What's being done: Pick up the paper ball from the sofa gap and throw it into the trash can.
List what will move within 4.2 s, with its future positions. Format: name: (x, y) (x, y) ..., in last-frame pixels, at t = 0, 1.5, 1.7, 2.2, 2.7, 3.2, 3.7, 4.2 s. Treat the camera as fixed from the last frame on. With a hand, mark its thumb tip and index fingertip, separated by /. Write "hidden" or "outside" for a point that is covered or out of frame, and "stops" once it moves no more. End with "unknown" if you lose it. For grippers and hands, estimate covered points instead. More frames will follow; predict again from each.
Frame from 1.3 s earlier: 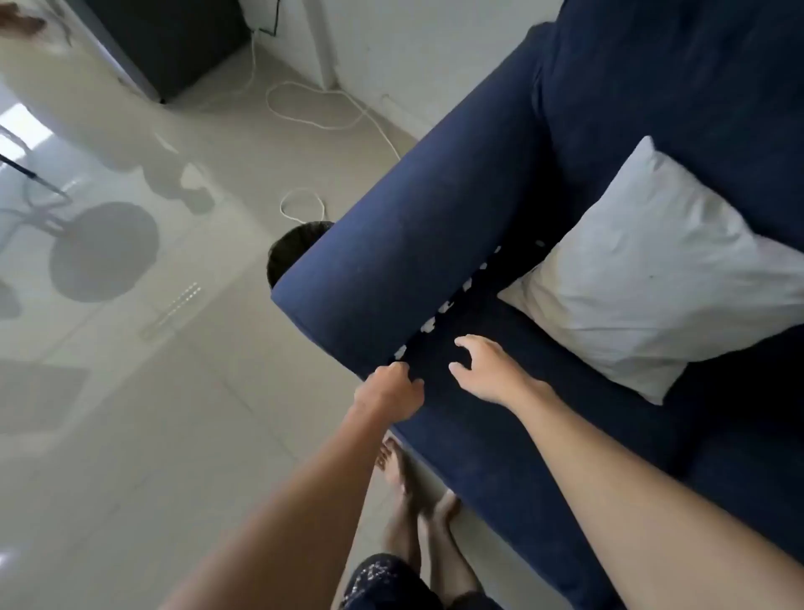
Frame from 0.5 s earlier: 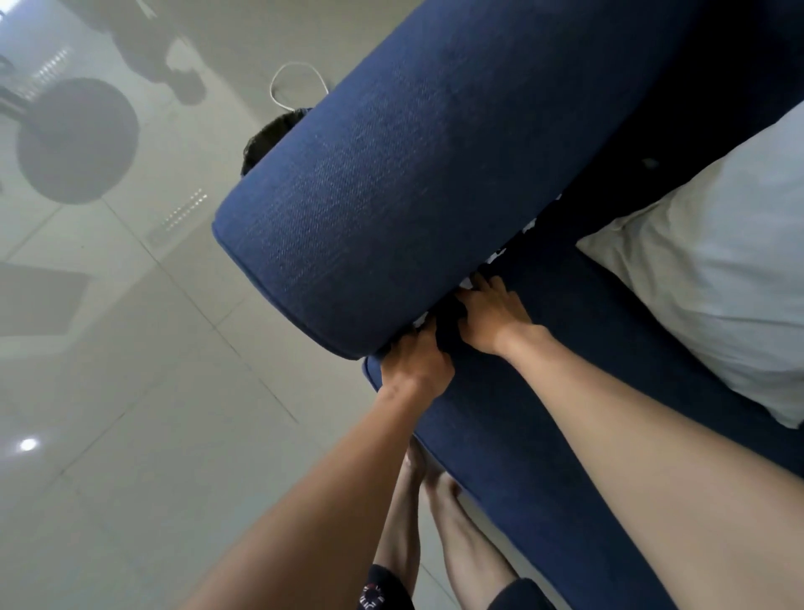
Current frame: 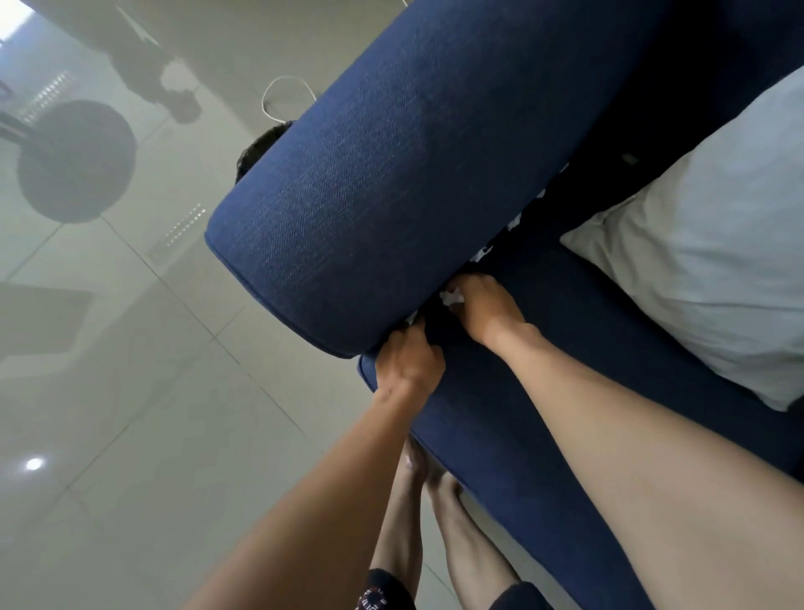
white paper ball: (412, 319) (234, 150) (258, 169) hidden hidden hidden hidden hidden
white paper ball: (451, 297) (248, 105) (268, 140) hidden hidden hidden hidden hidden
left hand: (429, 341)/(421, 306) (235, 147)/(234, 150) (257, 164)/(255, 168) (195, 54)/(191, 68) outside (526, 309)/(496, 294) (504, 276)/(491, 238) (503, 276)/(482, 236)
right hand: (461, 297)/(452, 295) (259, 119)/(257, 119) (278, 148)/(280, 150) (228, 50)/(246, 38) outside (579, 263)/(569, 237) (518, 246)/(505, 227) (521, 236)/(516, 227)

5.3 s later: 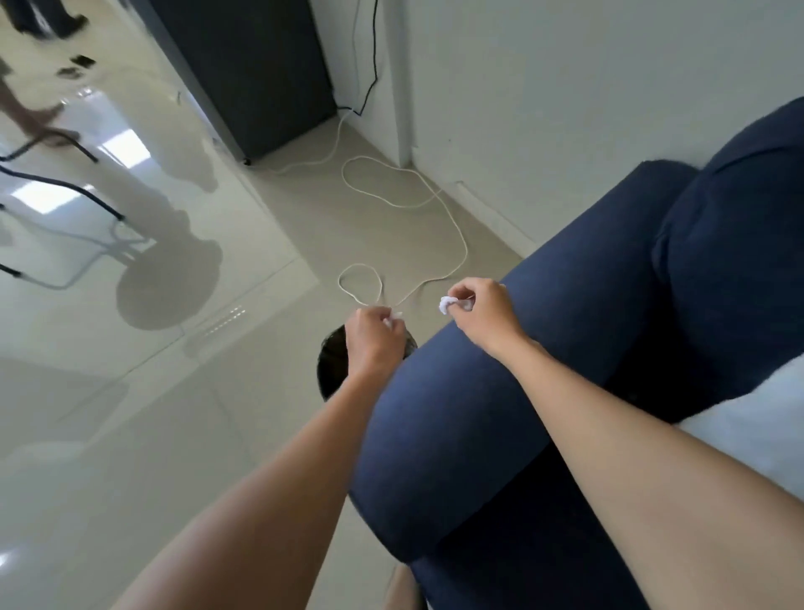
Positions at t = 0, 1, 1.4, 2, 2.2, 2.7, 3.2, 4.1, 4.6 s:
white paper ball: (559, 412) (559, 412) (559, 412) (559, 412) (559, 412) (559, 412) (576, 410) (621, 404) (540, 313)
white paper ball: (575, 390) (575, 390) (575, 390) (575, 390) (575, 390) (575, 390) (596, 386) (650, 378) (616, 294)
left hand: (390, 320)/(391, 341) (332, 342)/(323, 341) (399, 278)/(383, 270) (649, 432)/(619, 385) (636, 453)/(611, 419) (584, 439)/(581, 417) (584, 431)/(572, 409) (624, 403)/(616, 395) (542, 311)/(536, 300)
right hand: (451, 300)/(450, 302) (356, 339)/(363, 329) (429, 274)/(442, 252) (707, 425)/(715, 395) (672, 431)/(678, 401) (592, 412)/(579, 402) (577, 412)/(576, 389) (660, 376)/(654, 378) (617, 290)/(617, 311)

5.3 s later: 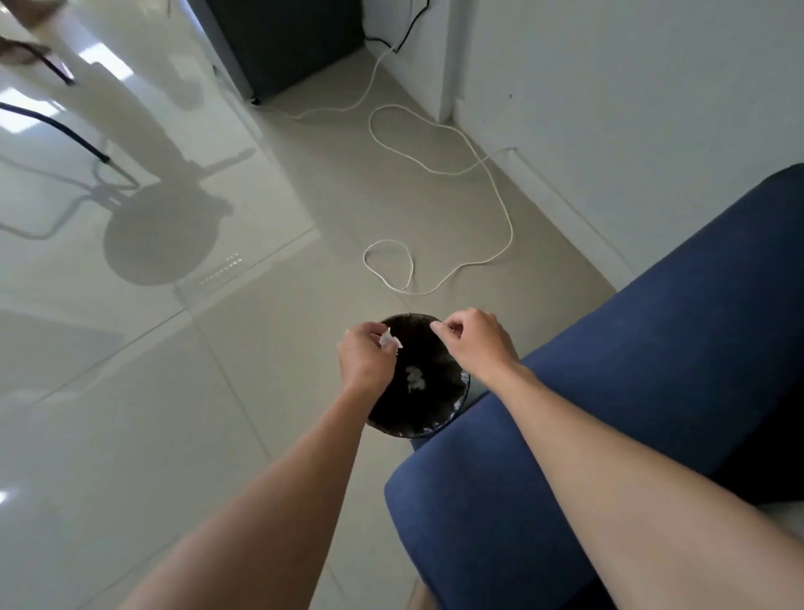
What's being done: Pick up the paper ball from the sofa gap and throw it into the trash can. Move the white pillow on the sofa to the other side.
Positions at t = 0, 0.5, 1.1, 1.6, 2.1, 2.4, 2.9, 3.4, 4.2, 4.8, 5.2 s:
white paper ball: (389, 340) (384, 363) hidden hidden hidden hidden hidden hidden hidden hidden hidden
white paper ball: (527, 376) (414, 360) hidden hidden hidden hidden hidden hidden hidden hidden hidden
left hand: (386, 336)/(386, 331) (384, 363)/(379, 356) (524, 280)/(492, 255) outside outside outside outside outside outside outside outside
right hand: (434, 321)/(443, 340) (420, 359)/(417, 355) (566, 282)/(574, 258) outside outside outside outside outside outside outside outside

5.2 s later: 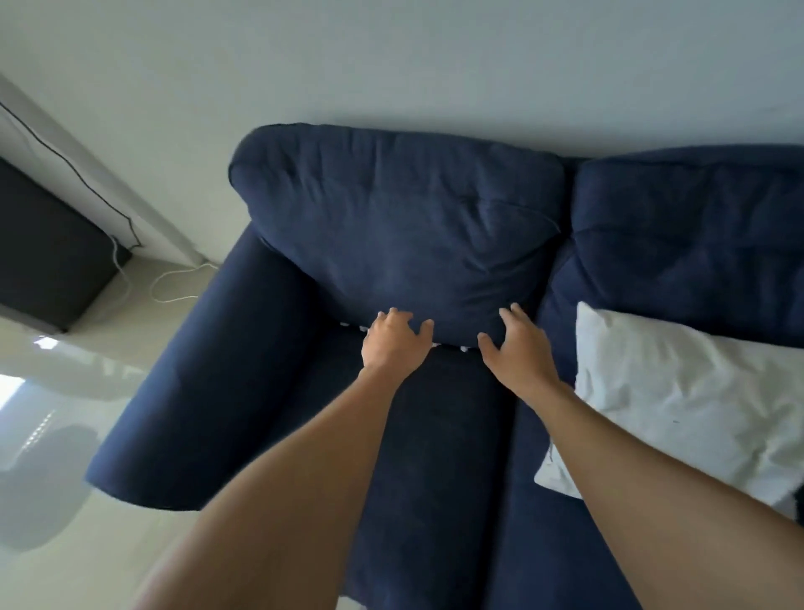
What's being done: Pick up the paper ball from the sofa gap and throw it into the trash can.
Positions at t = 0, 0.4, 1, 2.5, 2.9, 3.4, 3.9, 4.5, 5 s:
white paper ball: (344, 325) (344, 325) (344, 325) (201, 296) (102, 349) (126, 395) hidden hidden hidden
white paper ball: (363, 328) (363, 328) (363, 328) (238, 281) (129, 334) (129, 397) hidden hidden hidden
left hand: (430, 319)/(411, 318) (322, 331)/(315, 325) (331, 339)/(333, 326) (196, 292)/(198, 291) (95, 346)/(104, 344) (110, 398)/(114, 398) (140, 289)/(142, 290) (298, 292)/(299, 287) (353, 340)/(357, 331)
right hand: (482, 333)/(504, 310) (343, 337)/(364, 322) (341, 344)/(351, 327) (227, 281)/(231, 279) (118, 333)/(124, 332) (132, 382)/(135, 374) (148, 288)/(160, 275) (328, 297)/(347, 287) (374, 346)/(384, 336)

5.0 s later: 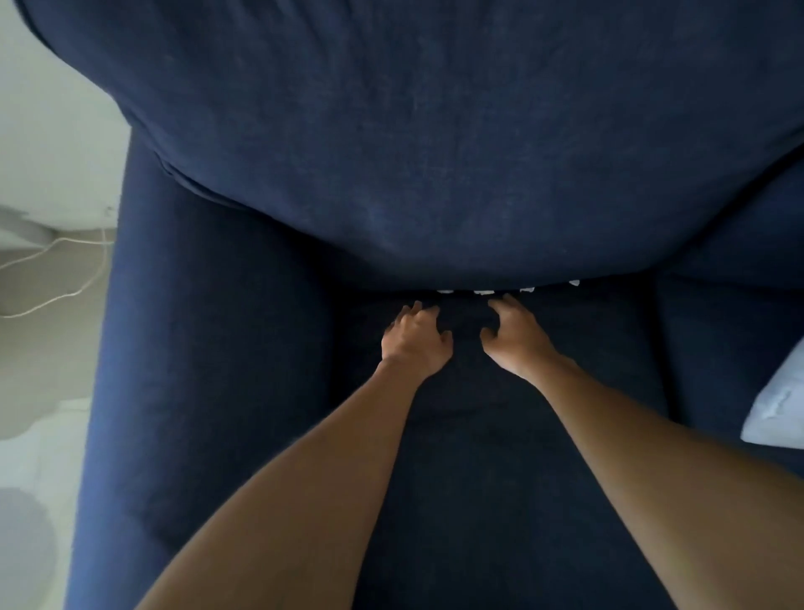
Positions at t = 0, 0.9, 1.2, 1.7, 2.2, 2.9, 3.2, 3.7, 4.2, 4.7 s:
white paper ball: (445, 291) hidden hidden (471, 273) (209, 342) outside outside hidden hidden hidden
white paper ball: (484, 292) (480, 298) (479, 301) (546, 267) (307, 272) outside outside hidden hidden hidden
left hand: (447, 330)/(435, 308) (459, 316)/(450, 289) (451, 313)/(448, 308) (475, 270)/(458, 273) (199, 344)/(219, 351) outside outside outside (246, 400)/(229, 357) (586, 327)/(551, 294)
right hand: (488, 331)/(486, 306) (482, 322)/(470, 292) (483, 312)/(480, 301) (557, 275)/(542, 266) (292, 283)/(312, 304) outside outside outside (323, 346)/(342, 281) (661, 316)/(659, 285)

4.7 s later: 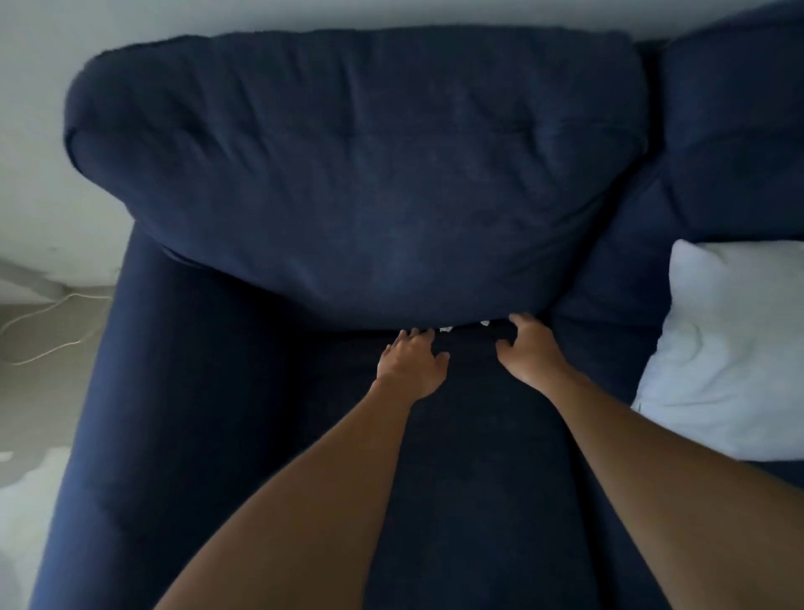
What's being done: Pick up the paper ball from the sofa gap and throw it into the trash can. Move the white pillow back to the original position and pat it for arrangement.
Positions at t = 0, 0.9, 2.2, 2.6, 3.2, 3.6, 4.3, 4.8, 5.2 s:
white paper ball: (445, 328) hidden (130, 395) outside outside hidden hidden hidden hidden
white paper ball: (485, 323) hidden (191, 349) outside outside outside hidden hidden hidden
left hand: (447, 352)/(431, 329) (464, 350)/(454, 322) (125, 397)/(130, 383) outside outside outside outside outside/(567, 586) outside
right hand: (502, 343)/(508, 322) (495, 344)/(477, 322) (175, 355)/(194, 357) outside outside outside outside outside outside

